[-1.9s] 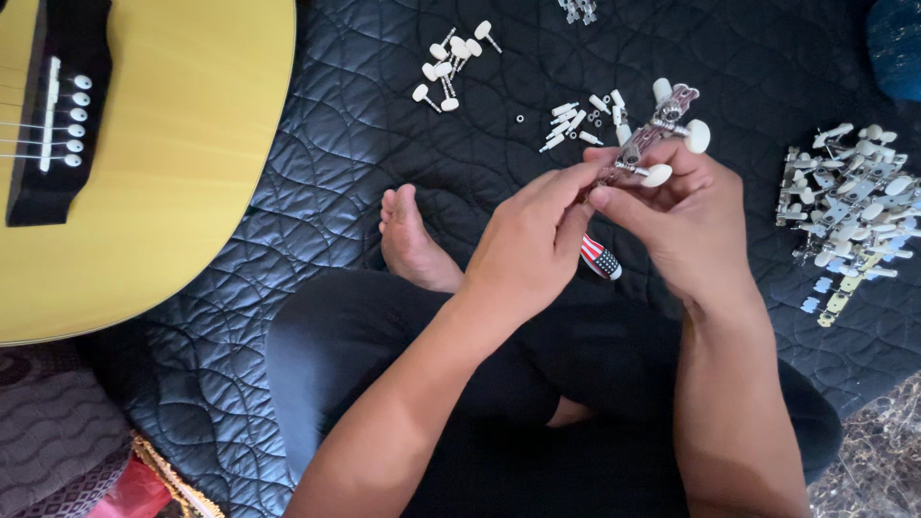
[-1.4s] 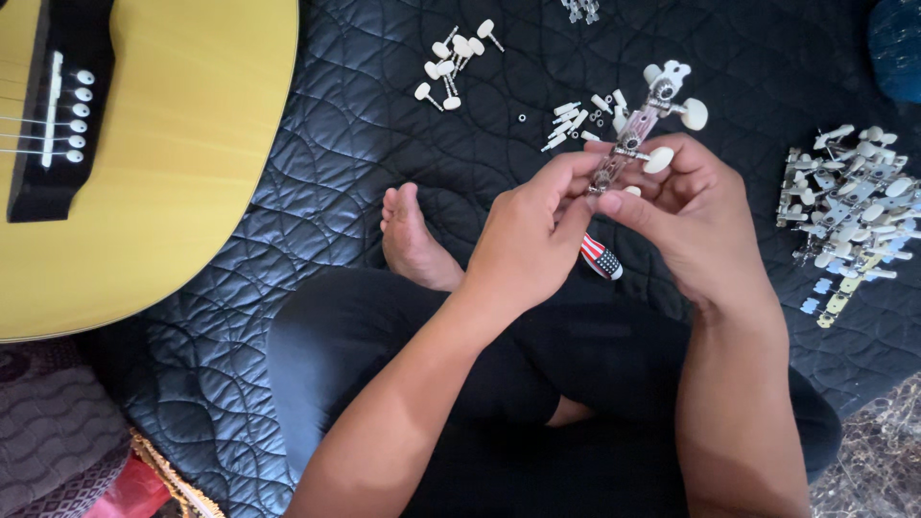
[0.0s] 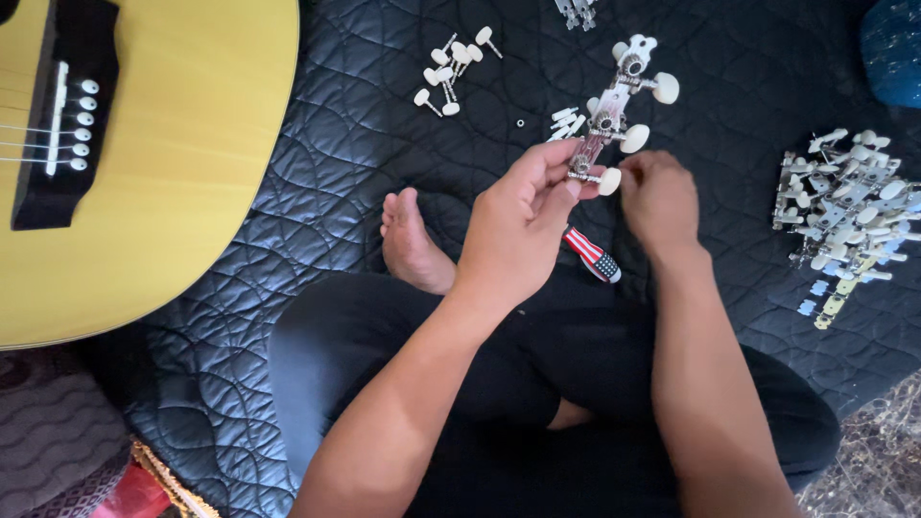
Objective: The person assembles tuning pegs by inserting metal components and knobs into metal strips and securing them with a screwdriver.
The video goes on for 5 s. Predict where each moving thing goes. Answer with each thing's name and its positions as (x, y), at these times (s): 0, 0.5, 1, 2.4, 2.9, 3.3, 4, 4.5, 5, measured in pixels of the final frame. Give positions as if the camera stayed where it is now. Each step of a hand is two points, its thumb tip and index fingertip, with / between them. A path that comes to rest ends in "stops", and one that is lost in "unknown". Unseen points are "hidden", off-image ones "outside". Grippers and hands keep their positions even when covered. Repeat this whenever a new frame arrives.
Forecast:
three-knob tuner assembly: (609, 112) (615, 118) (626, 123) (652, 139) (609, 115) (593, 108) (597, 105) (600, 104) (604, 106)
flag-pattern screwdriver: (586, 250) (586, 250) (586, 250) (586, 250) (586, 250) (581, 248) (674, 275) (636, 255) (628, 250)
left hand: (572, 185)/(590, 146) (574, 187)/(592, 145) (577, 191)/(597, 149) (587, 202)/(611, 163) (574, 188)/(589, 150) (570, 185)/(579, 145) (565, 177)/(583, 139) (568, 181)/(586, 144) (566, 183)/(588, 147)
right hand: (628, 174)/(625, 170) (612, 181)/(618, 174) (602, 182)/(602, 174) (614, 191)/(611, 192) (671, 199)/(682, 195) (581, 272)/(595, 247) (687, 290)/(716, 260) (667, 261)/(670, 243) (660, 257)/(665, 232)

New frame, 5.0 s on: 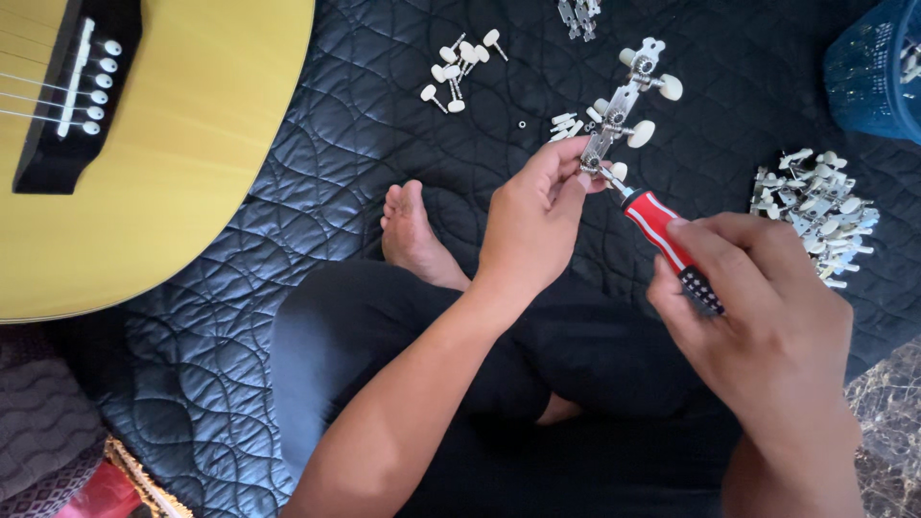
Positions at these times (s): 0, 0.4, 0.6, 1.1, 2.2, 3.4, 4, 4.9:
three-knob tuner assembly: (620, 108) (622, 113) (623, 113) (612, 104) (609, 100) (596, 107) stops
flag-pattern screwdriver: (662, 233) (665, 228) (667, 213) (650, 208) (639, 188) (656, 170) (653, 164) (640, 164)
left hand: (580, 179)/(602, 146) (577, 179)/(597, 145) (577, 178)/(597, 144) (573, 175)/(591, 139) (568, 174)/(586, 138) stops
right hand: (670, 250)/(677, 226) (673, 240)/(682, 206) (656, 241)/(683, 199) (661, 243)/(665, 180) (663, 231)/(656, 170) (654, 203)/(684, 119) (660, 174)/(673, 126) (655, 185)/(662, 146)

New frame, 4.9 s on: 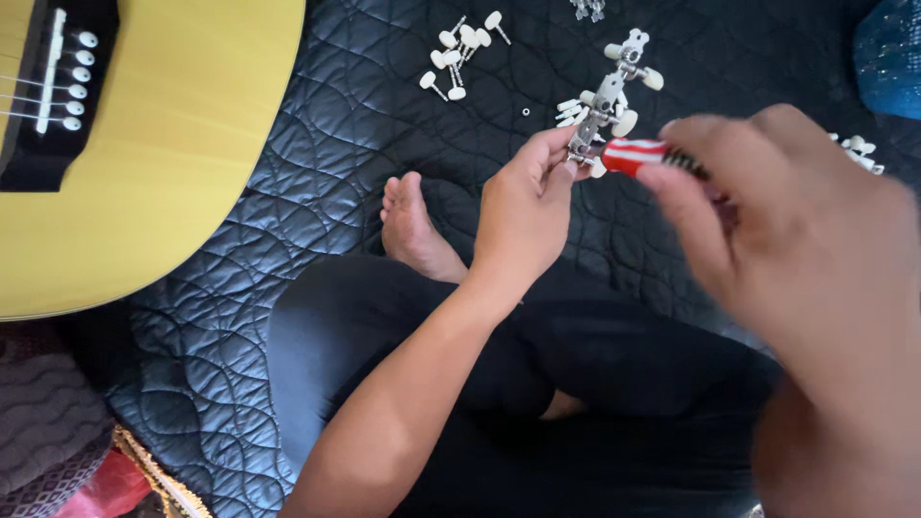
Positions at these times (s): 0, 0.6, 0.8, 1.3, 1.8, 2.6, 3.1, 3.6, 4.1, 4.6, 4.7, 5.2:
three-knob tuner assembly: (606, 96) (601, 94) (588, 95) (596, 98) (579, 91) (574, 94) (556, 86) (560, 91) (556, 90) (571, 74) (568, 75) (565, 89)
flag-pattern screwdriver: (643, 158) (629, 173) (634, 168) (626, 172) (634, 161) (615, 147) (622, 154) (608, 158) (609, 144) (605, 153) (620, 153) (590, 159)
left hand: (567, 164)/(587, 131) (562, 163)/(584, 129) (557, 161)/(575, 128) (562, 165)/(582, 129) (551, 158)/(570, 125) (552, 160)/(568, 126) (541, 152)/(552, 117) (542, 155)/(553, 122) (545, 158)/(556, 123) (544, 144)/(558, 109) (544, 145)/(557, 111) (543, 149)/(553, 116)
right hand: (661, 180)/(669, 137) (641, 211)/(653, 153) (638, 201)/(661, 135) (630, 203)/(646, 152) (650, 194)/(644, 117) (626, 161)/(632, 131) (624, 177)/(647, 112) (607, 182)/(641, 145) (617, 164)/(652, 91) (609, 169)/(622, 146) (609, 172)/(640, 122) (596, 196)/(625, 167)

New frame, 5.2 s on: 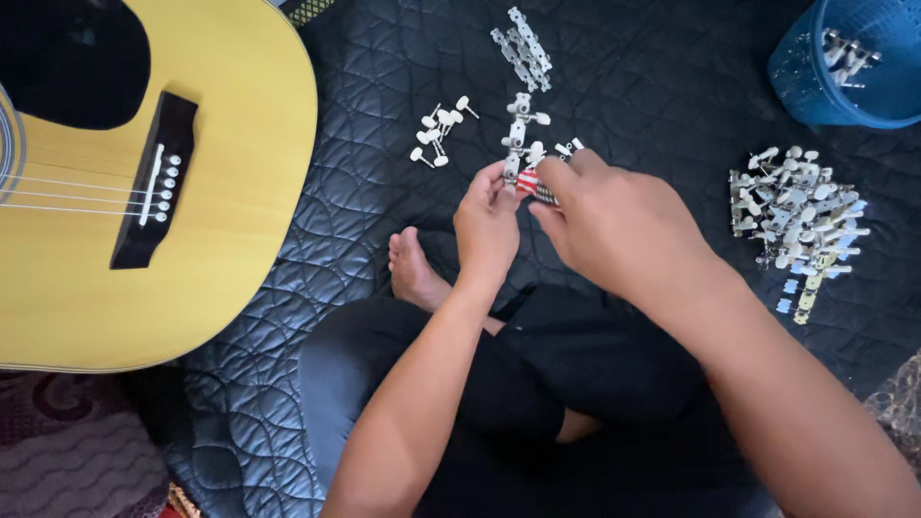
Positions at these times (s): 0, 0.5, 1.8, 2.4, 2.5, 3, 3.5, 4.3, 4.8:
three-knob tuner assembly: (517, 140) (516, 136) (519, 148) (511, 150) (506, 150) (508, 148) (499, 149) (493, 163) (498, 167)
flag-pattern screwdriver: (532, 186) (530, 184) (534, 197) (519, 197) (515, 198) (511, 192) (499, 193) (483, 194) (491, 196)
left hand: (507, 188)/(512, 162) (505, 184)/(505, 158) (509, 197)/(512, 170) (495, 197)/(499, 170) (495, 197)/(497, 170) (492, 195)/(496, 170) (486, 197)/(491, 173) (471, 203)/(482, 183) (475, 204)/(488, 181)
right hand: (543, 213)/(559, 187) (560, 201)/(566, 200) (551, 217)/(560, 211) (530, 210)/(537, 201) (530, 211)/(538, 203) (518, 204)/(530, 195) (525, 200)/(523, 196) (492, 204)/(507, 191) (500, 201)/(517, 196)

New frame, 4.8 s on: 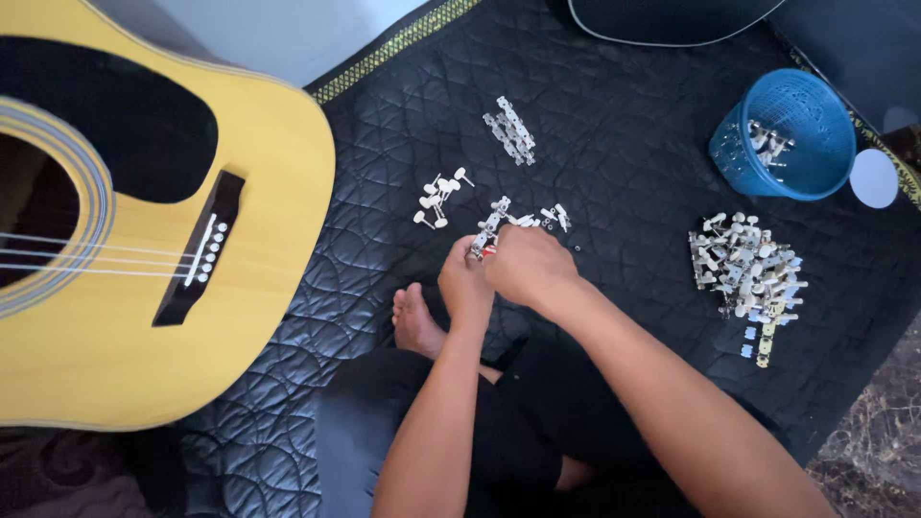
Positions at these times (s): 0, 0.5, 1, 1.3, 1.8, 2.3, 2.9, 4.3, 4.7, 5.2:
three-knob tuner assembly: (489, 227) (476, 201) (548, 241) (537, 242) (549, 234) (549, 234) (553, 186) (584, 135) stops
flag-pattern screwdriver: (488, 253) (581, 273) (626, 232) (596, 243) (603, 254) (603, 255) (595, 221) (558, 285) stops
bare metal strip: (517, 122) (517, 122) (517, 122) (517, 122) (517, 122) (517, 122) (517, 122) (517, 122) (518, 128) (518, 196)
left hand: (469, 260)/(480, 240) (471, 240)/(470, 220) (502, 237)/(520, 220) (501, 230)/(519, 219) (512, 228)/(518, 196) (526, 235)/(510, 204) (532, 259)/(508, 228) (553, 312)/(536, 295) (555, 313)/(540, 297) (546, 241)/(524, 237)
right hand: (497, 258)/(510, 254) (571, 282)/(576, 257) (589, 227)/(595, 218) (566, 243)/(567, 237) (577, 243)/(570, 246) (577, 242)/(574, 252) (564, 216)/(568, 211) (533, 188)/(537, 185) (528, 150)/(536, 148) (548, 227)/(543, 228)

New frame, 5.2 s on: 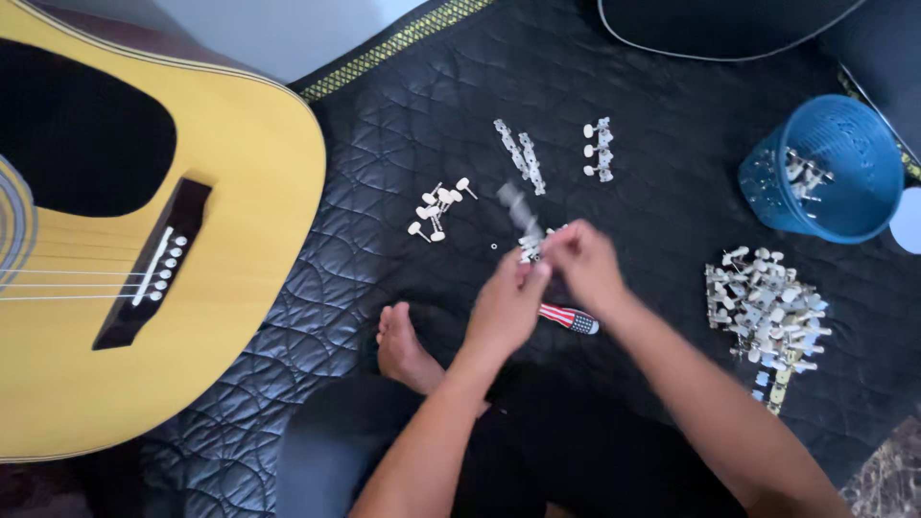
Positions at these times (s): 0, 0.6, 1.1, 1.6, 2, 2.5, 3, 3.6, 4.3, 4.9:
bare metal strip: (521, 216) (518, 246) (521, 246) (520, 247) (520, 247) (523, 245) (415, 243) (444, 218) (579, 263) (586, 271)
white tuning knob with shaft: (465, 186) (465, 186) (465, 186) (465, 186) (465, 186) (465, 186) (465, 186) (514, 219) (596, 275) (588, 283)
left hand: (547, 269)/(524, 259) (504, 252)/(519, 267) (505, 253)/(520, 267) (509, 255)/(517, 255) (509, 258)/(517, 252) (514, 258)/(520, 250) (412, 241)/(407, 228) (442, 231)/(451, 220) (556, 265)/(567, 259) (561, 273)/(574, 267)
right hand: (552, 248)/(547, 248) (572, 260)/(576, 234) (569, 281)/(573, 262) (572, 254)/(562, 223) (571, 253)/(566, 237) (554, 260)/(559, 255) (525, 251)/(518, 237) (482, 212)/(484, 208) (582, 281)/(598, 261) (575, 289)/(576, 273)

